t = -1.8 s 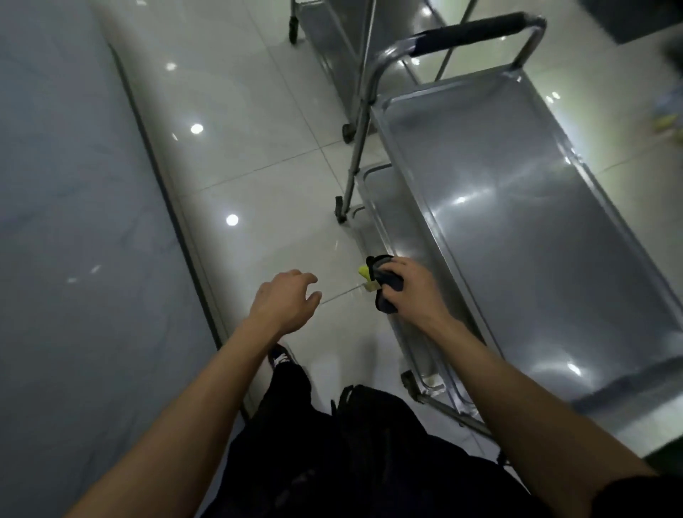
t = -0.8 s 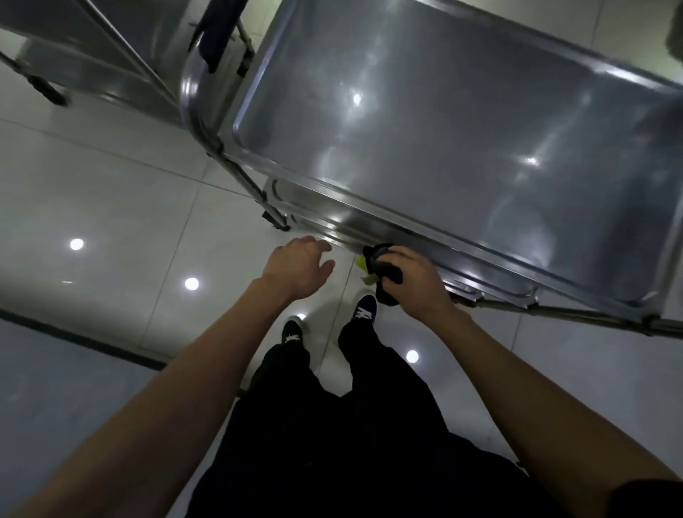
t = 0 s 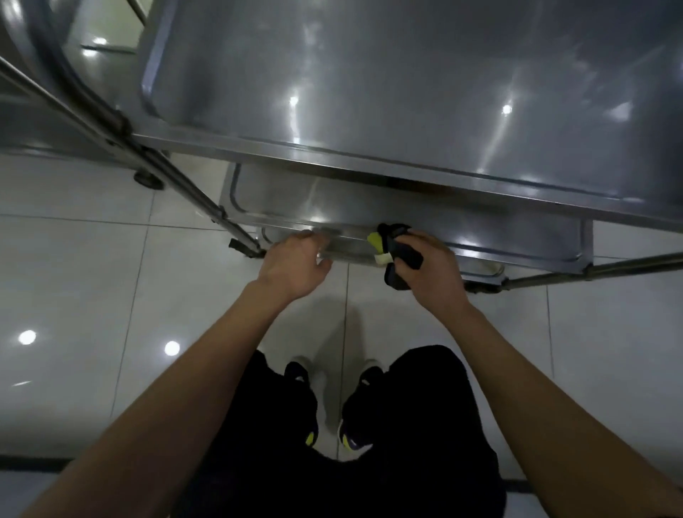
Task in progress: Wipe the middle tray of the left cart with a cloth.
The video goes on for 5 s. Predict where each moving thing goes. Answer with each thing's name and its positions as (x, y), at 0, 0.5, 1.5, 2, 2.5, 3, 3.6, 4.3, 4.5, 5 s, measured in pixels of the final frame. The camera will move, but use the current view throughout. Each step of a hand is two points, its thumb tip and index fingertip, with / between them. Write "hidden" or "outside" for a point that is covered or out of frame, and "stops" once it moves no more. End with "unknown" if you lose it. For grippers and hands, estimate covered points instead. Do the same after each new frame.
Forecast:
dark grey and yellow cloth: (396, 254) (387, 214) (425, 187) (406, 185) (360, 175) (272, 175) (368, 195) (451, 205) (425, 195) (324, 151)
left hand: (330, 258)/(329, 239) (336, 232)/(336, 221) (372, 207)/(364, 202) (324, 214)/(321, 195) (293, 216)/(290, 198) (272, 231)/(265, 206) (335, 223)/(330, 215) (364, 212)/(360, 208) (315, 194)/(307, 180) (299, 204)/(293, 193)
right hand: (398, 262)/(396, 242) (382, 217)/(388, 201) (413, 184)/(418, 162) (391, 185)/(393, 166) (343, 181)/(340, 158) (257, 181)/(242, 165) (356, 200)/(352, 180) (441, 205)/(436, 183) (413, 198)/(410, 171) (311, 163)/(301, 144)

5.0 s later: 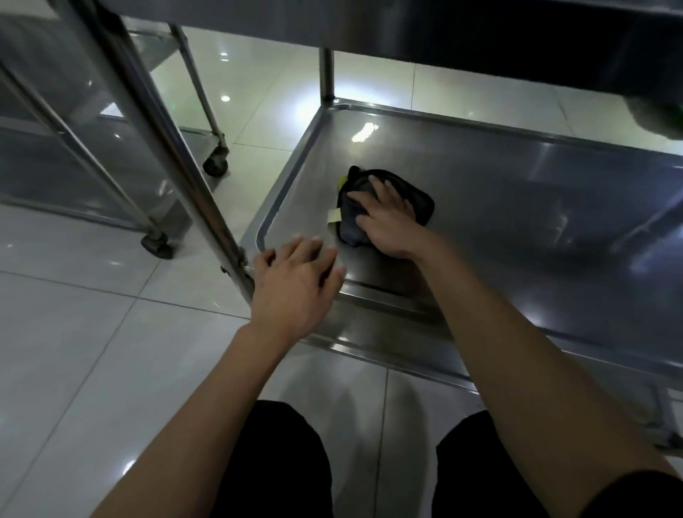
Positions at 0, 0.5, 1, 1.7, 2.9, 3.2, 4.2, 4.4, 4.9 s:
dark grey and yellow cloth: (381, 205) (322, 198) (491, 237) (618, 286) (323, 190) (305, 193) (533, 302) (527, 300) (525, 299)
left hand: (338, 266)/(331, 253) (324, 270)/(320, 249) (418, 273)/(415, 262) (499, 304)/(497, 292) (335, 274)/(335, 249) (316, 278)/(317, 252) (311, 254)/(308, 239) (313, 252)/(305, 249) (447, 316)/(447, 308)
right hand: (361, 217)/(349, 194) (304, 202)/(290, 191) (470, 240)/(458, 221) (595, 278)/(578, 258) (306, 204)/(287, 186) (291, 206)/(272, 191) (536, 324)/(516, 296) (526, 316)/(508, 288) (517, 312)/(502, 285)

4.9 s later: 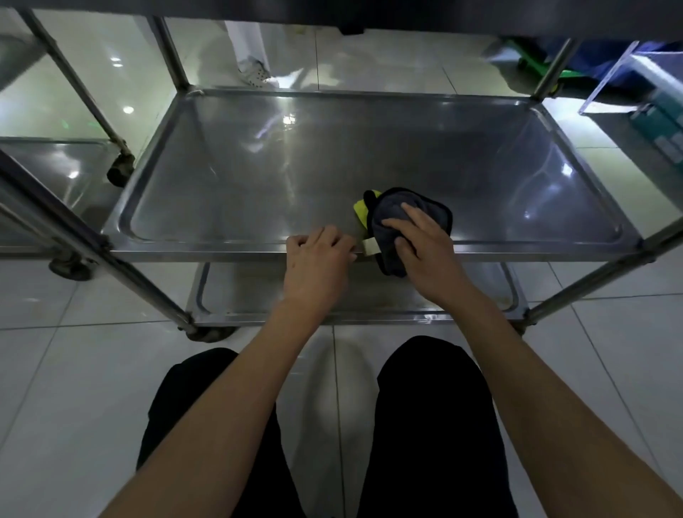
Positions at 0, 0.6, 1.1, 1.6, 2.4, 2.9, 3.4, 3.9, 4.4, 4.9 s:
dark grey and yellow cloth: (404, 228) (362, 228) (475, 219) (578, 213) (405, 180) (336, 166) (445, 172) (550, 167) (547, 195) (530, 228)
left hand: (348, 255)/(348, 249) (312, 257)/(311, 250) (425, 242)/(422, 240) (440, 240)/(427, 245) (345, 227)/(344, 218) (338, 225)/(337, 211) (418, 212)/(406, 218) (445, 225)/(416, 227) (445, 228)/(418, 226) (438, 233)/(415, 230)
right hand: (400, 239)/(387, 220) (350, 237)/(340, 211) (463, 226)/(458, 203) (565, 215)/(563, 190) (381, 188)/(374, 168) (321, 173)/(307, 158) (429, 175)/(420, 158) (534, 163)/(530, 150) (529, 194)/(518, 178) (508, 232)/(498, 215)

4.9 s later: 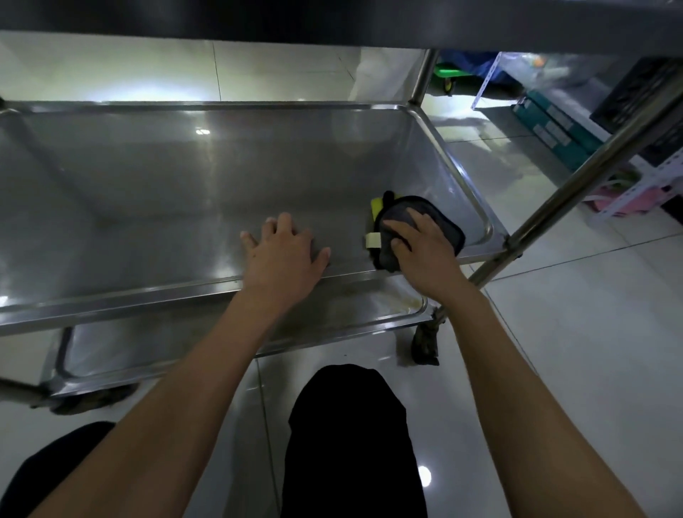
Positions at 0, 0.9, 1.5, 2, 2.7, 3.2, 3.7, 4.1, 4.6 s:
dark grey and yellow cloth: (416, 232) (258, 216) (306, 255) (218, 332) (200, 318) (207, 322) (142, 330) (101, 337) (206, 315)
left hand: (325, 250)/(304, 249) (232, 276)/(219, 267) (250, 260)/(235, 249) (136, 344)/(143, 321) (123, 387)/(126, 367) (113, 402)/(112, 384) (106, 409)/(100, 378) (106, 414)/(98, 377) (166, 374)/(166, 351)
right hand: (396, 238)/(387, 222) (234, 223)/(223, 205) (301, 282)/(288, 260) (228, 352)/(211, 332) (196, 326)/(193, 306) (196, 339)/(192, 318) (130, 348)/(122, 330) (90, 356)/(79, 344) (200, 331)/(191, 316)

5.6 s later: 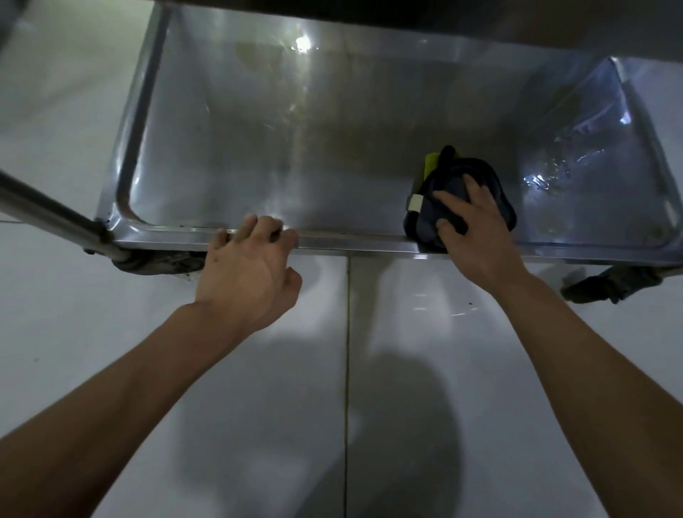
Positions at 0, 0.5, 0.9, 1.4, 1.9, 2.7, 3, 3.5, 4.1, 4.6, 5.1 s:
dark grey and yellow cloth: (460, 201) (355, 175) (242, 146) (114, 130) (296, 139) (446, 156) (433, 156) (438, 207) (412, 206) (418, 204) (504, 205)
left hand: (288, 272)/(285, 241) (215, 226)/(212, 209) (178, 235)/(161, 211) (160, 233)/(150, 203) (190, 232)/(176, 214) (321, 250)/(311, 211) (315, 248)/(305, 211) (305, 246)/(302, 208) (256, 236)/(249, 205) (369, 253)/(357, 230) (417, 257)/(405, 234)
right hand: (442, 219)/(437, 191) (343, 188)/(333, 158) (225, 157)/(209, 130) (94, 145)/(70, 124) (284, 152)/(268, 132) (433, 163)/(422, 145) (423, 165)/(410, 146) (427, 221)/(411, 202) (405, 226)/(398, 206) (407, 210)/(398, 178) (494, 210)/(483, 186)

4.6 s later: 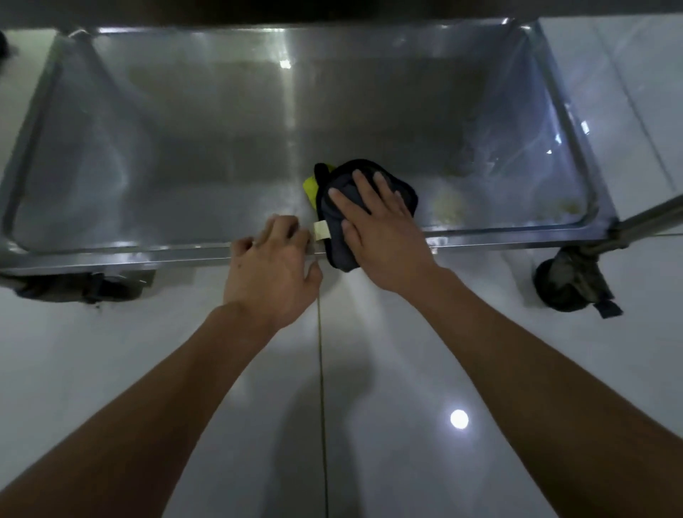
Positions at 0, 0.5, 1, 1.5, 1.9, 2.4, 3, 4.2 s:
dark grey and yellow cloth: (361, 210) (453, 200) (567, 197) (525, 189) (367, 172) (339, 203) (476, 188) (349, 142)
left hand: (314, 266)/(303, 243) (367, 265)/(354, 242) (429, 277)/(415, 243) (422, 266)/(417, 228) (313, 240)/(312, 222) (294, 257)/(288, 251) (413, 240)/(398, 214) (346, 235)/(341, 198)
right hand: (349, 218)/(338, 187) (442, 207)/(430, 183) (554, 202)/(545, 177) (508, 201)/(503, 167) (349, 191)/(336, 155) (325, 223)/(310, 187) (465, 196)/(456, 170) (334, 157)/(318, 134)

